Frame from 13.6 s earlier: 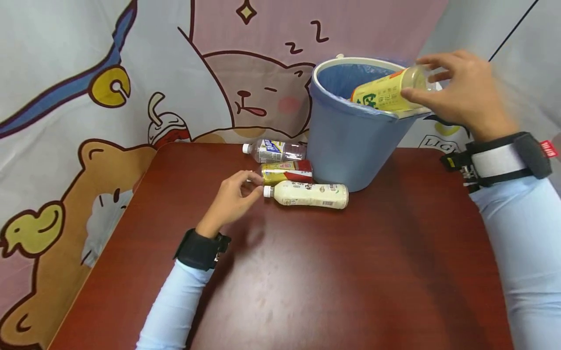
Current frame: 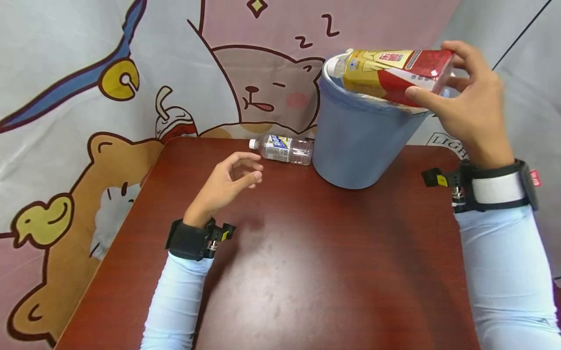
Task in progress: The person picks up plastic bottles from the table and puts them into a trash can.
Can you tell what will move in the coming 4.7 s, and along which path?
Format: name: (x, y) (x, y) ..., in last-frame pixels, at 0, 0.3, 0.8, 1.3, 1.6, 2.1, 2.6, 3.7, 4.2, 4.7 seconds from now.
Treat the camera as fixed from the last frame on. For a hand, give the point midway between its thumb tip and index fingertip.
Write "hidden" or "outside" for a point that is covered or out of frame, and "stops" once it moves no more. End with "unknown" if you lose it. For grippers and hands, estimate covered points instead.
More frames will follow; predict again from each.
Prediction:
red and yellow label bottle: (392, 74) (386, 68) (371, 84) (371, 88) (370, 91) stops
clear bottle with blue, white and yellow label: (282, 149) (282, 149) (282, 149) (282, 149) (282, 149) (282, 149) (284, 150) (281, 151) (287, 161) (293, 179)
left hand: (258, 167) (261, 168) (258, 168) (259, 168) (261, 168) (257, 155) (254, 143) (251, 143) (245, 157) (245, 176)
right hand: (430, 65) (405, 53) (367, 76) (364, 83) (368, 84) (356, 156) (334, 185) (329, 194) (352, 174) (354, 176)

